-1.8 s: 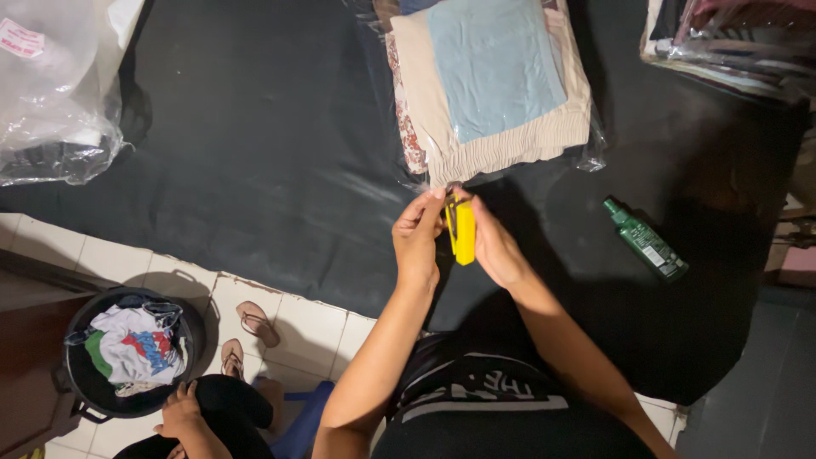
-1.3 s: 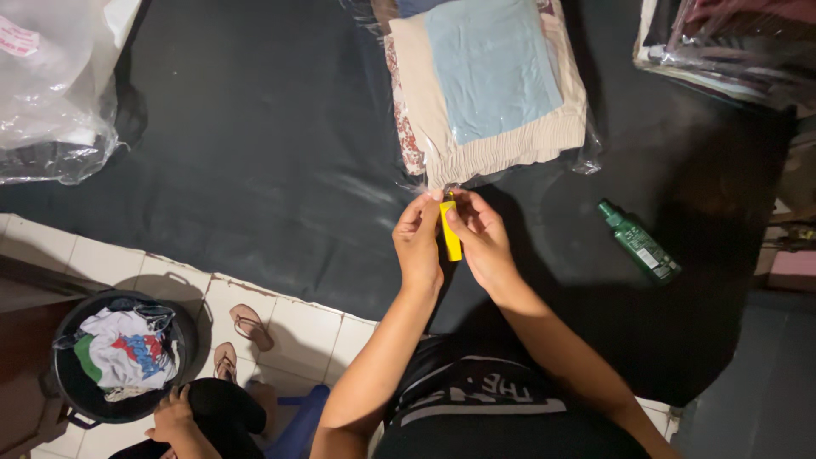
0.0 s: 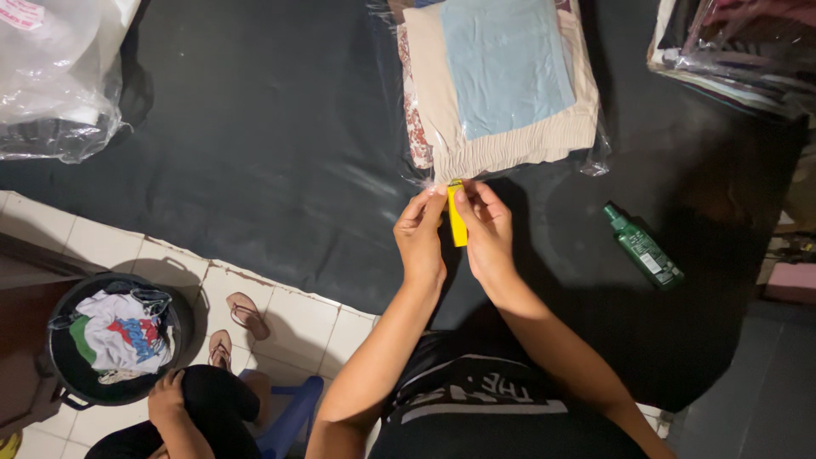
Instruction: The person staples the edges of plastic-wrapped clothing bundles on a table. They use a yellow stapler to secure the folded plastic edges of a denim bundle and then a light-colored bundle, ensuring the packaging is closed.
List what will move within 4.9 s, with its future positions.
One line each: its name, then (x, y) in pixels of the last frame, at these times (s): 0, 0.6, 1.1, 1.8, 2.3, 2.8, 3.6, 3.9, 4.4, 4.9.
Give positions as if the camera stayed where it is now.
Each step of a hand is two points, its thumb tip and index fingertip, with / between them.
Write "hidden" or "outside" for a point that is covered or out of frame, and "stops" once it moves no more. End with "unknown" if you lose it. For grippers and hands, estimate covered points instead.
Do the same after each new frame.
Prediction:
yellow stapler: (458, 214) (459, 216) (469, 225) (467, 230) (466, 230) (460, 226) (465, 210) (463, 212) (456, 214) (456, 212)
left hand: (440, 195)/(442, 185) (440, 195)/(444, 188) (440, 195)/(443, 187) (443, 192)/(449, 186) (428, 196)/(435, 193) (436, 199)/(437, 197) (439, 190)/(444, 158) stops
right hand: (459, 194)/(457, 182) (459, 192)/(453, 185) (450, 234)/(456, 201) (460, 188)/(454, 184) (460, 189)/(457, 180) (444, 240)/(460, 193) (470, 210)/(463, 181) (460, 215)/(461, 181) (454, 210)/(453, 182) (454, 200)/(450, 184)

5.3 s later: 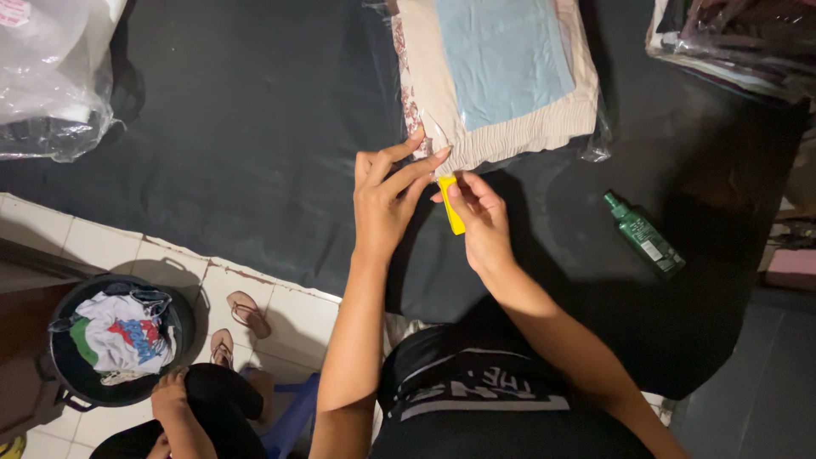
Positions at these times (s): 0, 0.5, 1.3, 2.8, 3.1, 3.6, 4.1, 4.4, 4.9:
yellow stapler: (451, 204) (486, 208) (588, 232) stops
plastic-wrapped bundle of cream and light blue clothes: (490, 66) (494, 63) (490, 42) (470, 52) (474, 47) (478, 46) (488, 54) (477, 53) (481, 51)
left hand: (433, 176)/(439, 150) (445, 188)/(444, 152) (511, 165)/(535, 127) (551, 162)/(571, 96) (552, 159)/(574, 94) (541, 167)/(583, 99) (558, 180)/(590, 116) (519, 191)/(516, 196) (512, 180)/(522, 170)
right hand: (450, 188)/(445, 172) (465, 213)/(472, 187) (535, 185)/(576, 173) (563, 189)/(569, 181) (539, 183)/(544, 179) (564, 191)/(570, 187) (533, 183)/(540, 182) (531, 185)/(536, 180) (534, 182)/(538, 167)

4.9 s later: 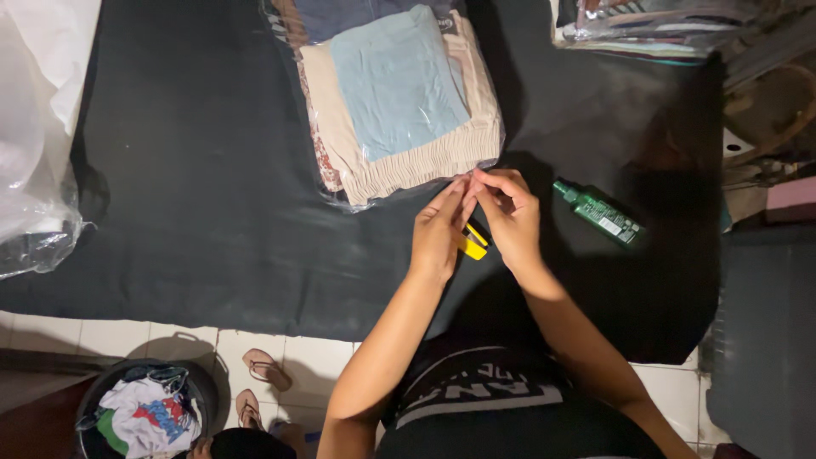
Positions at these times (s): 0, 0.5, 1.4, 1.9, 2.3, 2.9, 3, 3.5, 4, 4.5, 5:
left hand: (457, 190)/(468, 177) (469, 194)/(468, 178) (459, 186)/(467, 175) (464, 189)/(466, 172) (467, 179)/(474, 171) (475, 171)/(474, 175) (473, 170)/(472, 174) (451, 193)/(457, 179) (462, 190)/(464, 180) (459, 190)/(461, 189) (460, 190)/(436, 196)
right hand: (475, 188)/(475, 173) (486, 192)/(473, 178) (473, 180)/(477, 168) (472, 174)/(479, 171) (479, 175)/(494, 178) (475, 197)/(493, 181) (477, 196)/(493, 178) (478, 185)/(491, 183) (487, 196)/(493, 189) (486, 198)/(493, 191) (493, 195)/(498, 188)

